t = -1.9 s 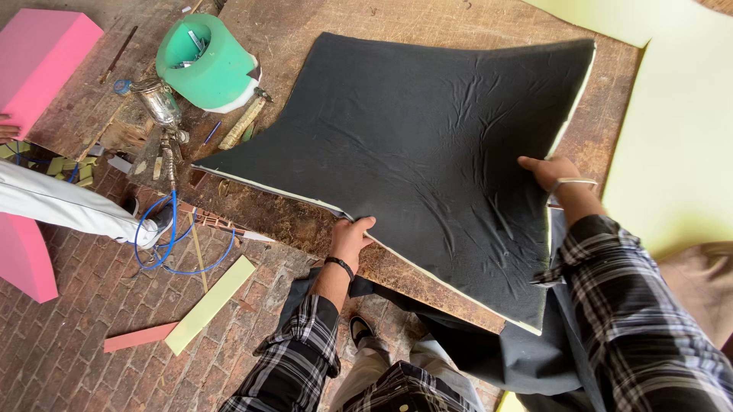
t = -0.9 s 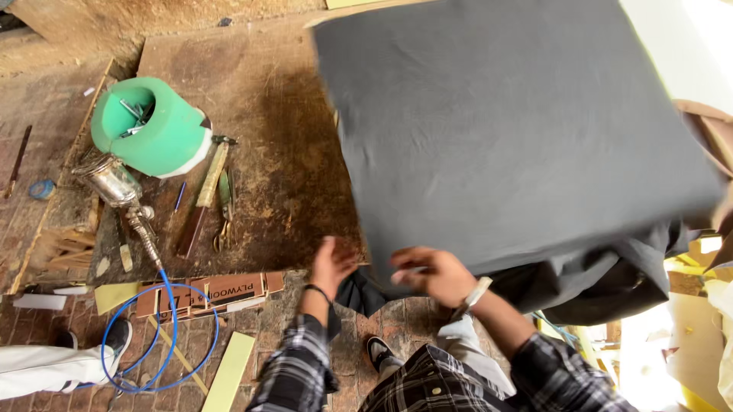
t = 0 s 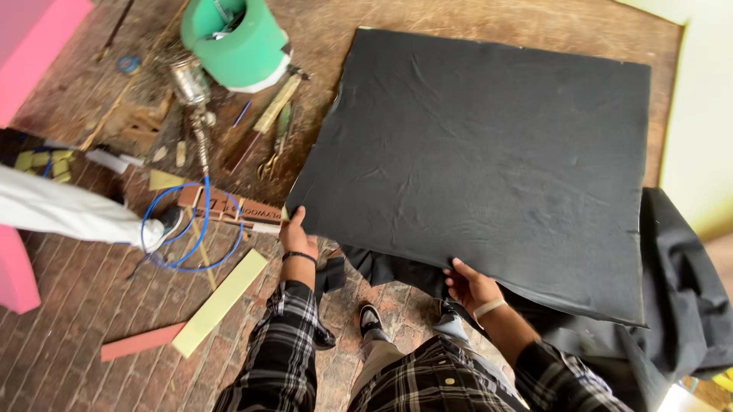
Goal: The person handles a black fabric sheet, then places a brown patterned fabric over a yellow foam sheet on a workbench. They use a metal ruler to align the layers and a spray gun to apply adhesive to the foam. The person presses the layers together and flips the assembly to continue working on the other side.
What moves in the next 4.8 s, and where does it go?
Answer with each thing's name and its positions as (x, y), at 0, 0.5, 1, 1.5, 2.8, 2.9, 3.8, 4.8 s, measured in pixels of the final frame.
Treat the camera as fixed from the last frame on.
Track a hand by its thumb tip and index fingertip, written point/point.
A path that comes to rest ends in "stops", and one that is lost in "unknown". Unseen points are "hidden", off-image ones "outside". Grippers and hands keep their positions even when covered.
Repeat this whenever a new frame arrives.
black and brown foam-backed panel: (481, 166) (453, 161) (466, 155) (453, 176) (453, 176) (453, 176) (470, 186) (474, 159)
large tailor's scissors: (278, 143) (278, 143) (278, 143) (296, 102) (631, 383) (614, 371) (578, 356) (449, 297)
left hand: (301, 206)/(296, 205) (269, 201)/(268, 203) (313, 139)/(299, 122) (317, 135)/(302, 134) (606, 385)/(587, 369) (597, 364)/(591, 357) (535, 339)/(534, 343) (410, 269)/(411, 273)
right hand: (456, 261)/(451, 270) (411, 252)/(415, 262) (418, 258)/(415, 274) (410, 273)/(408, 274) (614, 388)/(569, 388) (585, 386)/(560, 385) (598, 374)/(611, 381) (477, 307)/(494, 309)

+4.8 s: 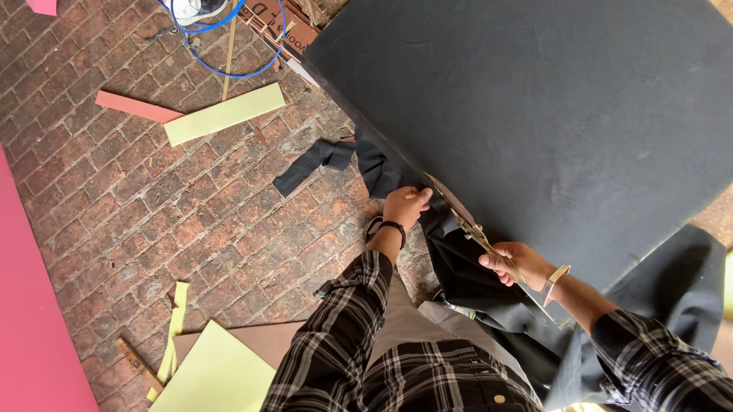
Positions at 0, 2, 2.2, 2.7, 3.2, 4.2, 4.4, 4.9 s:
black and brown foam-backed panel: (538, 126) (491, 36) (491, 36) (491, 36) (479, 97) (277, 310) (194, 366) outside
large tailor's scissors: (470, 227) (313, 19) outside outside outside stops
narrow black fabric strip: hidden (285, 141) (251, 109) (239, 47) hidden hidden hidden hidden
left hand: (428, 190)/(424, 196) (256, 121)/(259, 123) (220, 83)/(225, 92) (229, 21)/(237, 28) outside/(284, 5) (104, 341)/(131, 339) (114, 344)/(135, 357) (201, 343)/(213, 347)
right hand: (480, 256)/(493, 268) (294, 19)/(309, 40) outside outside (274, 13)/outside (157, 316)/(165, 322) (120, 352)/(125, 360) outside/(9, 390)

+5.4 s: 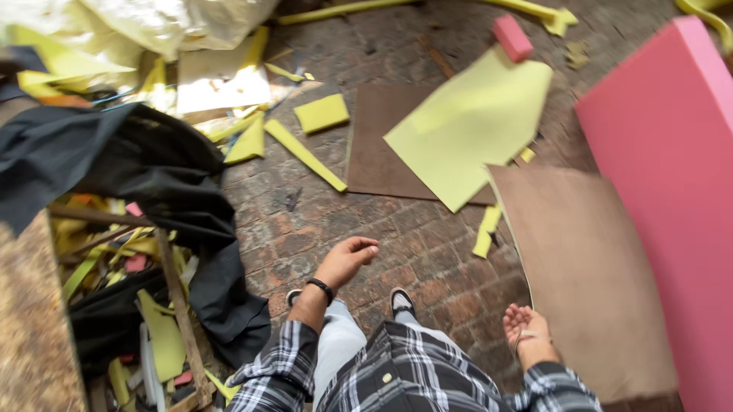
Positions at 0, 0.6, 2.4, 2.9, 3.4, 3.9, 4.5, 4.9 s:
large loose black fabric: (149, 177) (149, 177) (204, 186) (226, 134) (242, 95) (241, 108) stops
brown diamond-patterned fabric: (58, 142) (58, 142) (58, 142) (58, 142) (58, 142) (58, 142) (17, 151) (1, 182)
left hand: (375, 252)/(376, 247) (223, 325)/(231, 320) (173, 201)/(167, 194) (214, 219)/(216, 221) (175, 215)/(179, 218) (84, 249)/(90, 259) outside outside
right hand: (528, 300)/(519, 300) (306, 267)/(309, 268) (184, 134)/(172, 136) unknown

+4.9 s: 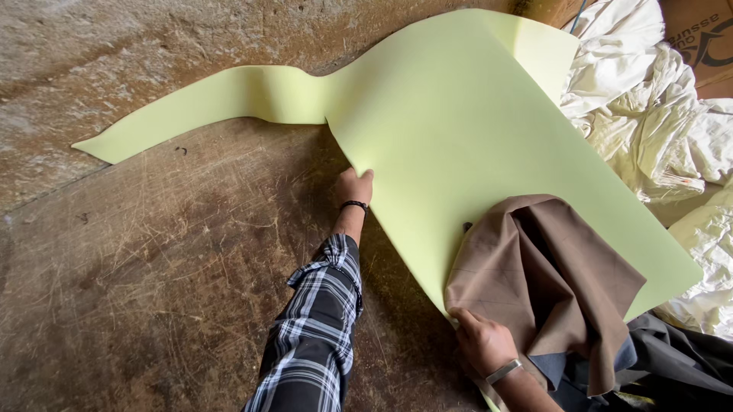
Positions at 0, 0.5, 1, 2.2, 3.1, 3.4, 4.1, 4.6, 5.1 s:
large yellow foam sheet: (481, 149) (401, 215) (303, 192) (89, 249) outside outside hidden hidden hidden
brown diamond-patterned fabric: (541, 286) (364, 363) (302, 341) (287, 378) (446, 357) (407, 353) outside (270, 411) outside
left hand: (370, 173)/(365, 175) (166, 241)/(163, 236) (122, 250)/(134, 251) outside (203, 370)/(178, 359) outside outside outside outside
right hand: (460, 326)/(452, 310) outside/(286, 404) (233, 371)/(236, 381) (230, 365)/(230, 391) (501, 329)/(492, 354) (460, 331)/(456, 321) outside/(290, 394) outside (303, 393)/(299, 387)

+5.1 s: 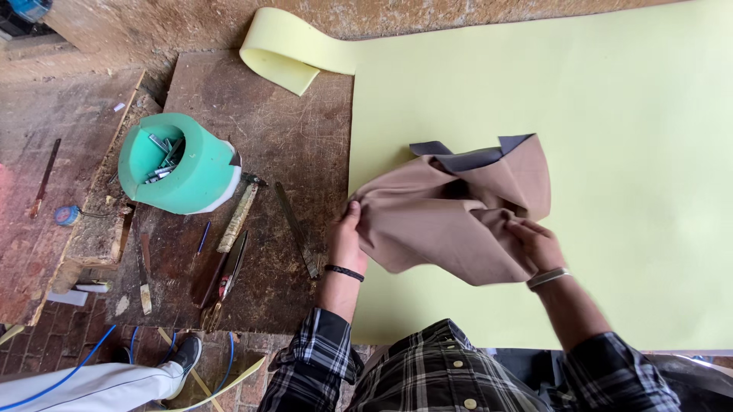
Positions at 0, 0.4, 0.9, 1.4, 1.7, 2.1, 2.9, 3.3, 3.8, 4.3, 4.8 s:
brown diamond-patterned fabric: (458, 212) (456, 182) (432, 208) (461, 209) (466, 219) (477, 221) (548, 149) (485, 212) (481, 221) (482, 219) (481, 207)
left hand: (355, 202)/(361, 197) (411, 201)/(411, 184) (365, 216)/(374, 196) (354, 238)/(365, 239) (394, 260)/(399, 254) (433, 270)/(431, 267) (303, 169)/(300, 157) (353, 264)/(345, 267) (350, 270)/(339, 272) (346, 272)/(335, 278) (340, 276)/(328, 281)
right hand: (511, 220)/(503, 218) (556, 180)/(529, 165) (491, 160)/(465, 151) (514, 172)/(504, 166) (476, 224)/(469, 226) (465, 232)/(455, 238) unknown

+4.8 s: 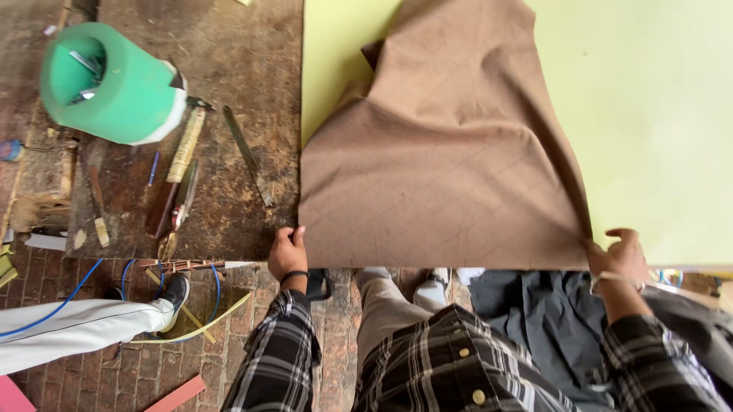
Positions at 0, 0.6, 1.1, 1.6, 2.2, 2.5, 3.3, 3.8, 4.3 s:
brown diamond-patterned fabric: (447, 149) (424, 140) (410, 116) (385, 61) (382, 35) (380, 33) (412, 63) (417, 62) (434, 38)
left hand: (301, 228)/(290, 233) (351, 198)/(338, 167) (348, 190)/(338, 161) (354, 169)/(340, 136) (363, 81)/(343, 52) (357, 65)/(340, 37) outside outside outside
right hand: (594, 249)/(610, 238) (388, 102)/(388, 95) (377, 52)/(374, 52) outside outside outside outside outside outside

